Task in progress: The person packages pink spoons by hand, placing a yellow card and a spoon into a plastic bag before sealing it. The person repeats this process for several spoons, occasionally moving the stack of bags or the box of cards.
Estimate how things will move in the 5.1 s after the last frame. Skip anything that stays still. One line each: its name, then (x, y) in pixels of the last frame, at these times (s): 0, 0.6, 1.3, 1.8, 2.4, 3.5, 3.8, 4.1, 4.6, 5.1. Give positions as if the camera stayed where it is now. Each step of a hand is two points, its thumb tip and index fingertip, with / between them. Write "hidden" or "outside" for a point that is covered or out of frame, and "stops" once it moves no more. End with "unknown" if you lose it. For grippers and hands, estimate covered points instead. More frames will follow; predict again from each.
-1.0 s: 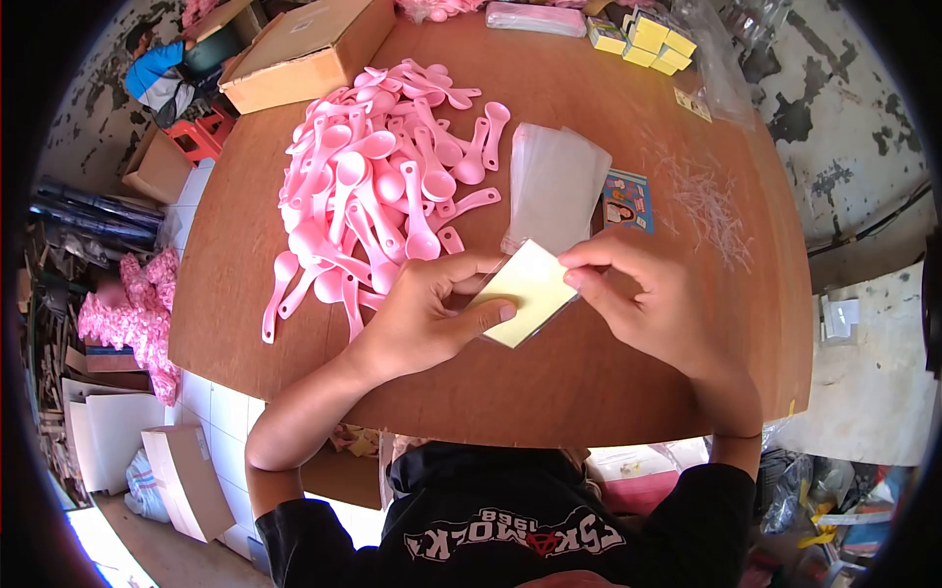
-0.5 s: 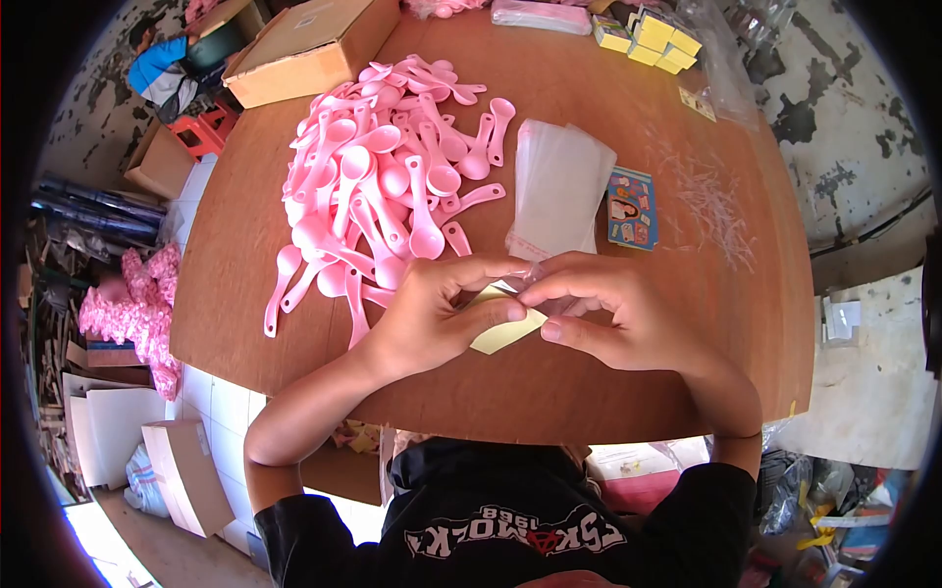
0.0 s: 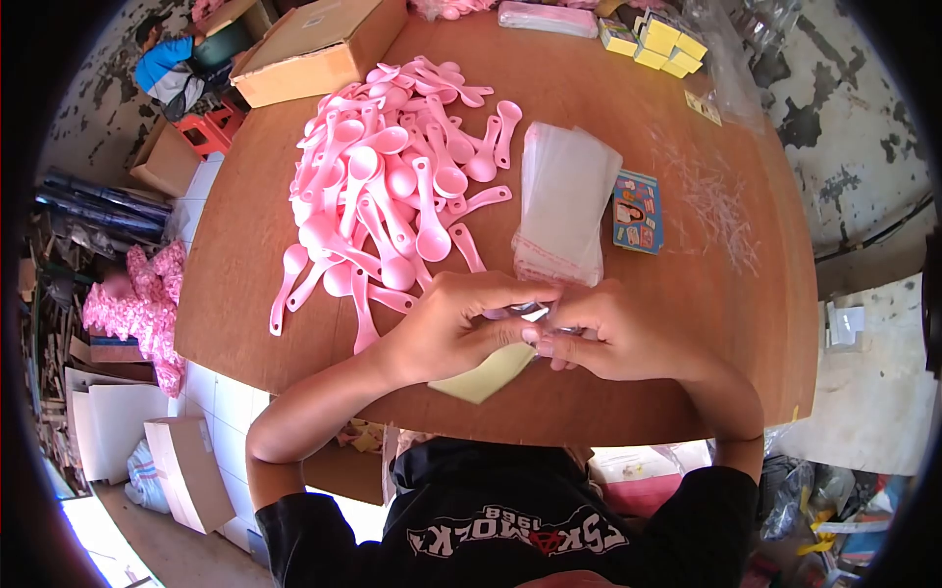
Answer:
yellow card: (486, 369) (504, 342) (492, 329) (475, 299) (476, 274) (496, 318) (501, 323) (497, 319) (638, 195) (503, 382)
clear plastic bag: (511, 341) (547, 308) (532, 289) (496, 261) (494, 234) (516, 279) (517, 290) (506, 279) (660, 177) (515, 336)
pink plastic spoon: (486, 151) (486, 151) (492, 149) (577, 130) (585, 302) (604, 215) (543, 246) (507, 264) (656, 179) (514, 345)
left hand: (532, 339)/(551, 284) (534, 338)/(545, 291) (525, 321)/(530, 278) (502, 276)/(497, 241) (485, 260)/(479, 222) (524, 306)/(527, 236) (526, 316)/(528, 242) (519, 316)/(514, 230) (498, 283)/(480, 228) (495, 302)/(516, 238)
right hand: (550, 347)/(531, 334) (524, 139)/(505, 132) (516, 117)/(509, 122) (646, 121)/(626, 110) (586, 218)/(557, 191) (654, 164)/(647, 117) (576, 207)/(570, 165) (531, 214)/(537, 188) (721, 149)/(712, 117) (543, 278)/(521, 253)

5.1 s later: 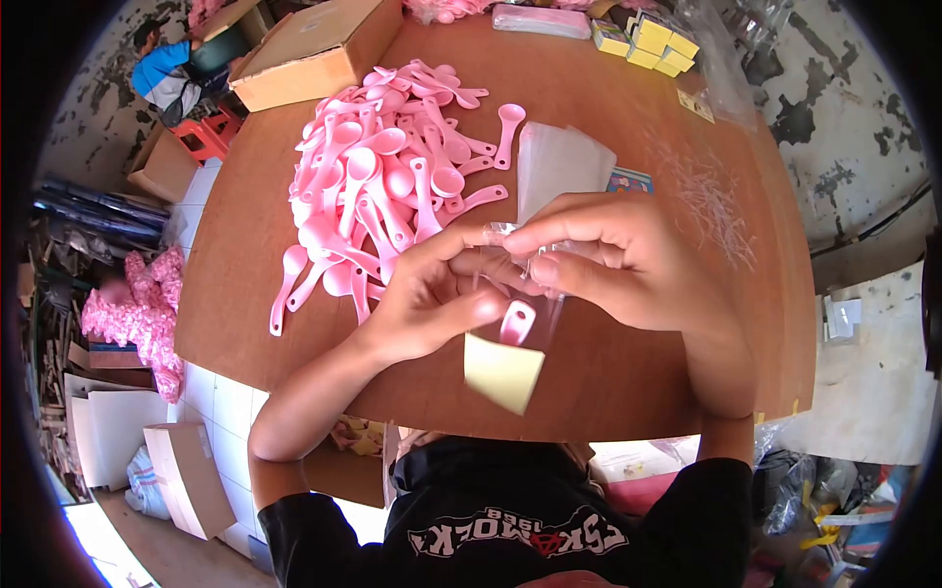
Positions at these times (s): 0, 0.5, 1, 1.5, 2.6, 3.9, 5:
yellow card: (502, 372) (476, 369) (467, 378) (493, 332) (508, 285) (493, 315) (486, 303)
clear plastic bag: (514, 326) (496, 334) (494, 345) (494, 293) (508, 263) (493, 292) (484, 282)
pink plastic spoon: (512, 337) (498, 334) (497, 350) (503, 307) (510, 248) (504, 257) (500, 255)
left hand: (493, 294)/(513, 232) (505, 290)/(513, 250) (504, 303)/(526, 278) (482, 263)/(476, 225) (467, 234)/(471, 223) (430, 236)/(455, 229) (459, 252)/(449, 169)
right hand: (539, 268)/(518, 245) (531, 258)/(541, 254) (545, 265)/(557, 259) (707, 164)/(708, 154) (533, 213)/(527, 208) (539, 235)/(524, 238) (524, 262)/(516, 240)

